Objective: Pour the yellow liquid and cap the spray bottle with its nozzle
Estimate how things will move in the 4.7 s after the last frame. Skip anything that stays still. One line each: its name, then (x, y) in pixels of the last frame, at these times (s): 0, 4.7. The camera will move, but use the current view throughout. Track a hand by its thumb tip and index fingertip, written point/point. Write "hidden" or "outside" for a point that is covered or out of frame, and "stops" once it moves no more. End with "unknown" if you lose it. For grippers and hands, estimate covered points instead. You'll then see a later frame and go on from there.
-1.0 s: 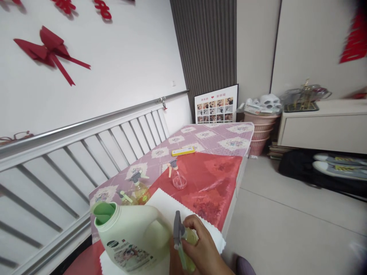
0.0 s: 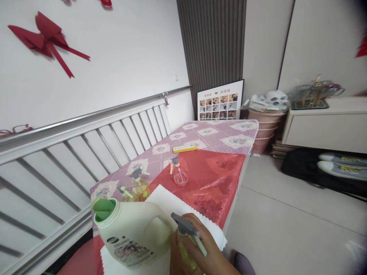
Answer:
ribbed yellow translucent bottle: (188, 256) (72, 210)
gray spray nozzle with pale green trigger: (186, 226) (198, 199)
left hand: (195, 250)/(187, 230) (54, 222)/(70, 193)
right hand: (183, 235)/(177, 225) (191, 204)/(189, 214)

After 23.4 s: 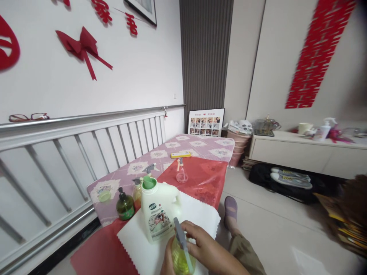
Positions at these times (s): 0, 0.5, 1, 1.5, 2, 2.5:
right hand: (185, 245)/(174, 241) (178, 247)/(178, 237) (176, 246)/(180, 237) (177, 247)/(182, 236) (183, 245)/(178, 233) (179, 239)/(177, 241)

